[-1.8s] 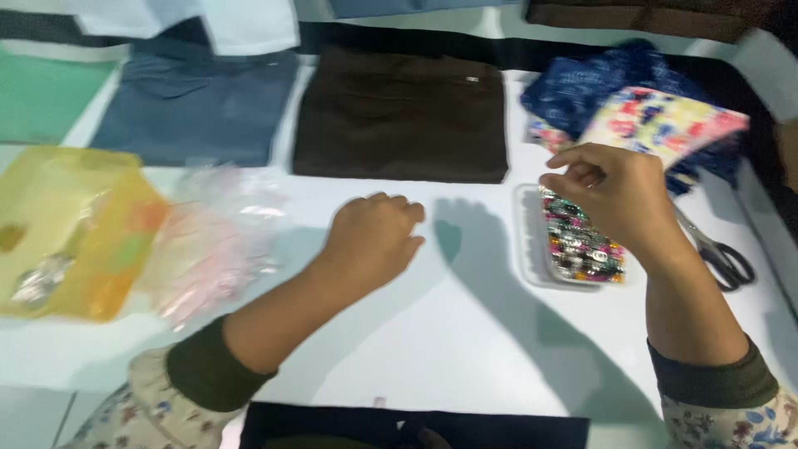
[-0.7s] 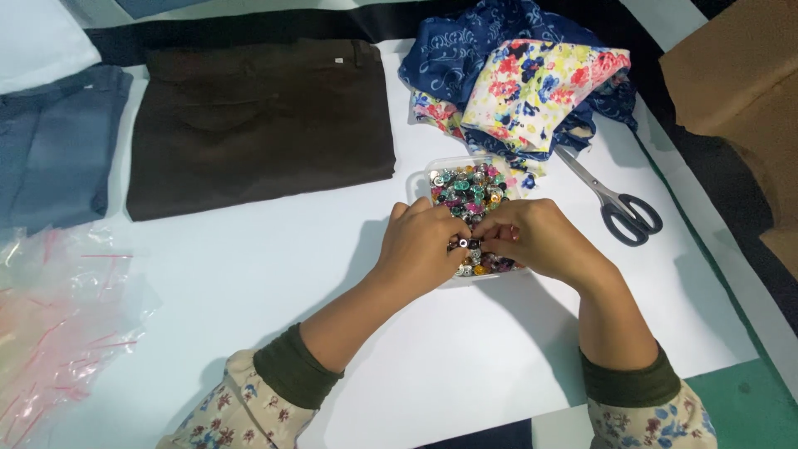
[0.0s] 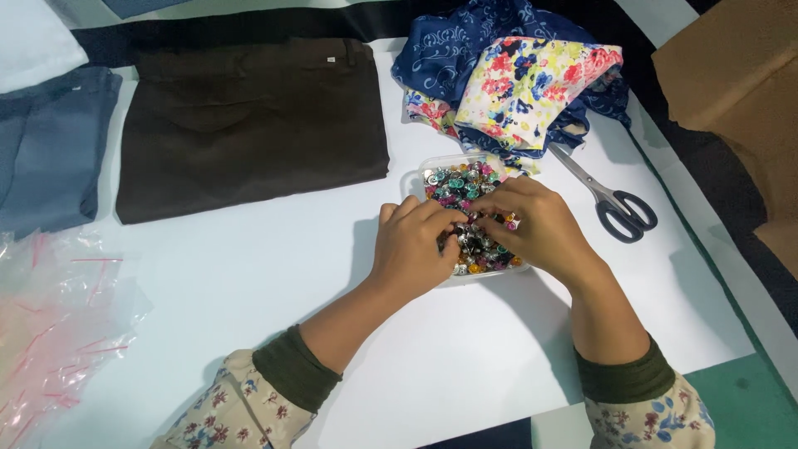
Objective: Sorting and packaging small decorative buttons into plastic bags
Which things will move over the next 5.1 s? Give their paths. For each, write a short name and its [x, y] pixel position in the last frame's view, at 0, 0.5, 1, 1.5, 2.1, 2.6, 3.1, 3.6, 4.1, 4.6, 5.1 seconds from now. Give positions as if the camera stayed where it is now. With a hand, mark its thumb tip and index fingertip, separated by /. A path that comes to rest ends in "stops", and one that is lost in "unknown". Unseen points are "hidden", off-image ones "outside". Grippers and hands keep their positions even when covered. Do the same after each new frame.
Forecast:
left hand: [451, 238]/[461, 222] [457, 242]/[461, 227] [462, 245]/[458, 230] [461, 243]/[456, 238] [462, 235]/[465, 211] [460, 219]/[463, 206] [450, 220]/[456, 207] stops
right hand: [482, 223]/[473, 206] [483, 229]/[477, 212] [477, 235]/[472, 220] [471, 244]/[470, 225] [477, 232]/[475, 222] [467, 221]/[465, 207] [474, 221]/[467, 213] [468, 227]/[465, 214] [468, 225]/[464, 216] [467, 226]/[459, 213] [462, 230]/[461, 220]

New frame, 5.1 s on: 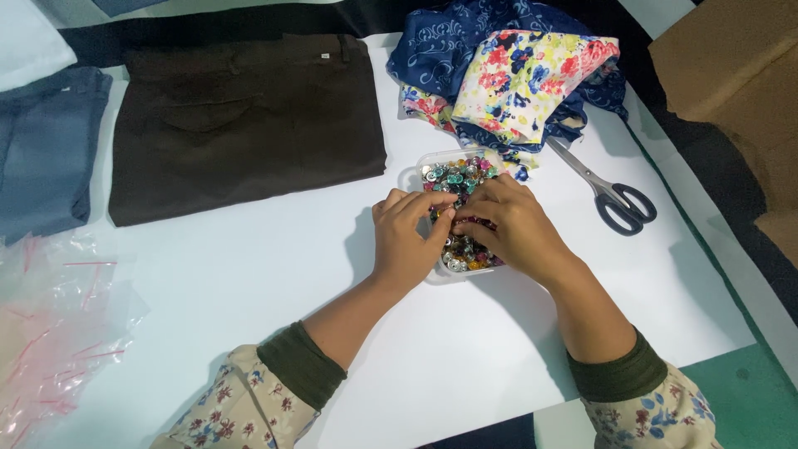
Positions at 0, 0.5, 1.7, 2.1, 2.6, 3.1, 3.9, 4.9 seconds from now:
left hand: [447, 212]/[455, 202] [446, 212]/[454, 202] [266, 226]/[264, 211] [269, 231]/[267, 211] [294, 240]/[295, 210] [420, 185]/[418, 179] [432, 180]/[427, 176] [430, 167]/[431, 175]
right hand: [459, 227]/[457, 217] [461, 227]/[457, 217] [295, 229]/[298, 228] [291, 228]/[294, 225] [297, 236]/[292, 233] [479, 157]/[477, 150] [463, 172]/[461, 164] [459, 176]/[459, 168]

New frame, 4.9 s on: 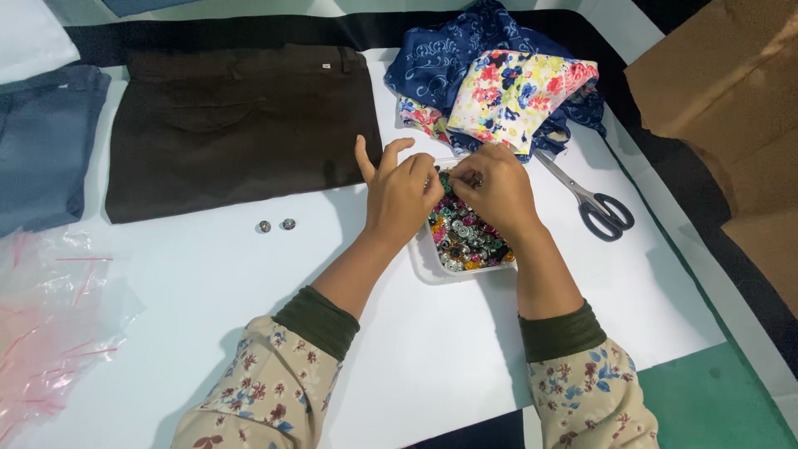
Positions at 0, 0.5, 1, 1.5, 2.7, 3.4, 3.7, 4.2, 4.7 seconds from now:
small silver button: hidden hidden hidden hidden [249, 232] [265, 240] [266, 237] hidden hidden
small silver button: hidden hidden hidden hidden [381, 180] [289, 235] [287, 232] hidden hidden
left hand: [427, 173]/[428, 180] [431, 177]/[437, 178] [450, 182]/[452, 160] [430, 173]/[432, 167] [244, 237]/[248, 229] [258, 240]/[254, 222] [263, 238]/[265, 223] [264, 235]/[264, 214] [293, 227]/[291, 191]
right hand: [453, 183]/[453, 174] [458, 178]/[460, 171] [452, 181]/[453, 172] [443, 194]/[441, 185] [385, 187]/[384, 177] [293, 232]/[292, 219] [290, 239]/[282, 219] [291, 238]/[278, 221] [302, 225]/[294, 214]

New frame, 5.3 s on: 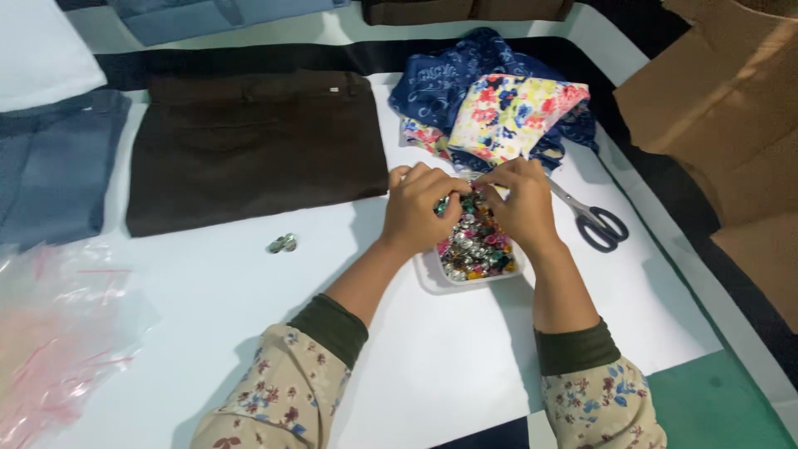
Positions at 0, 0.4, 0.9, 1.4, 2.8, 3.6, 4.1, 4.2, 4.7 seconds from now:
small silver button: hidden hidden hidden hidden hidden hidden hidden [467, 200] [301, 243]
small silver button: hidden hidden hidden hidden hidden hidden [483, 210] [483, 200] [368, 240]
left hand: [454, 198]/[467, 191] [465, 222]/[471, 216] [466, 233]/[465, 220] [471, 222]/[469, 215] [468, 228]/[469, 220] [469, 218]/[465, 218] [471, 209]/[465, 210] [463, 197]/[460, 198] [298, 241]/[293, 242]
right hand: [485, 190]/[479, 181] [486, 215]/[484, 205] [481, 229]/[476, 209] [479, 221]/[478, 212] [479, 222]/[481, 216] [479, 226]/[481, 217] [481, 214]/[483, 206] [482, 204]/[485, 198] [373, 244]/[371, 241]

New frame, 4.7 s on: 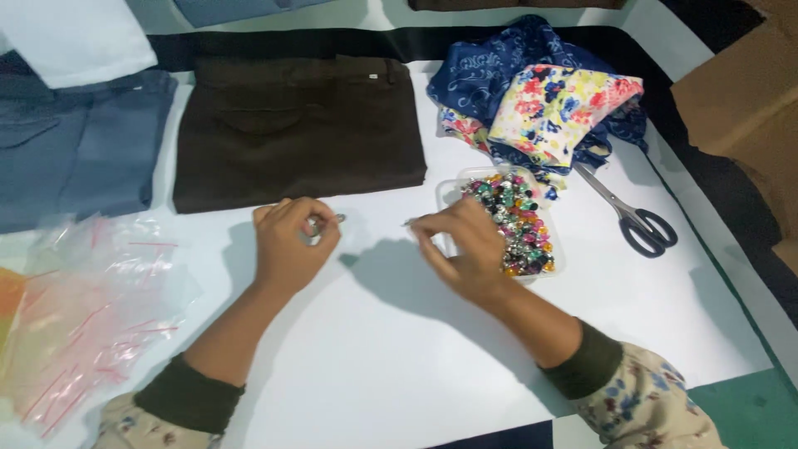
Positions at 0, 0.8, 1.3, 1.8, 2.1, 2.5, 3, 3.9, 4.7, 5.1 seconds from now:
small silver button: [338, 224] [311, 239] hidden hidden hidden hidden hidden hidden hidden hidden
small silver button: [409, 223] [324, 240] stops
left hand: [335, 222]/[331, 223] [302, 243]/[301, 242] [297, 238]/[299, 231] [331, 218]/[338, 198] [451, 213]/[453, 200] [463, 209]/[459, 202] [463, 200]/[458, 204] [454, 199]/[455, 193] [462, 200]/[463, 198] [460, 197]/[464, 196]
right hand: [413, 228]/[411, 225] [332, 236]/[331, 233] [345, 227]/[339, 221] [378, 178]/[371, 161] [491, 178]/[482, 163] [498, 190]/[484, 178] [497, 208]/[490, 198] [481, 183]/[479, 181] [486, 190]/[476, 188] [492, 186]/[486, 187]

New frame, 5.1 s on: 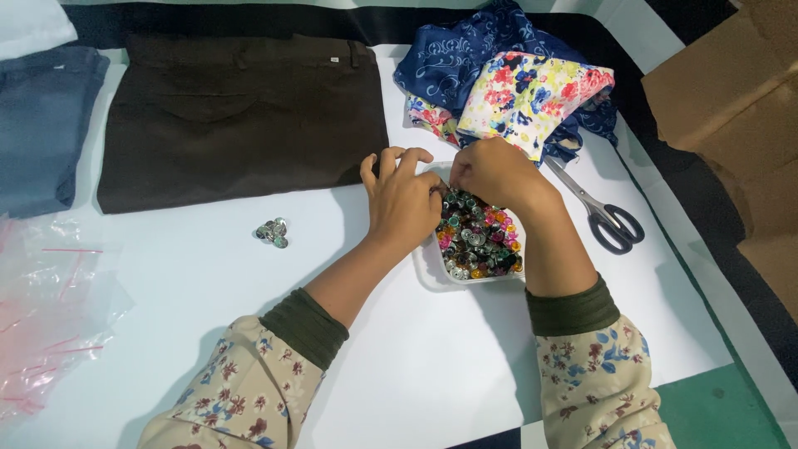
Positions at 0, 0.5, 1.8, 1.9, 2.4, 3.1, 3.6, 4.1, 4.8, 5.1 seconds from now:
small silver button: hidden hidden [264, 248] [264, 251] [275, 256] [280, 256] hidden hidden hidden hidden
small clear zip bag: hidden hidden hidden hidden hidden hidden hidden [80, 264] [108, 262] [142, 257]
left hand: [431, 194]/[435, 193] [446, 174]/[445, 175] [258, 255]/[254, 249] [259, 256]/[257, 250] [267, 254]/[266, 235] [262, 253]/[263, 233] [183, 228]/[186, 208] [48, 258]/[37, 225] [117, 228]/[112, 222] [137, 222]/[134, 219]
right hand: [465, 182]/[459, 183] [462, 184]/[457, 183] [310, 245]/[306, 238] [304, 250]/[300, 245] [296, 246]/[291, 233] [312, 239]/[299, 229] [235, 277]/[214, 274] [112, 267]/[121, 234] [118, 222]/[115, 224] [137, 220]/[132, 218]

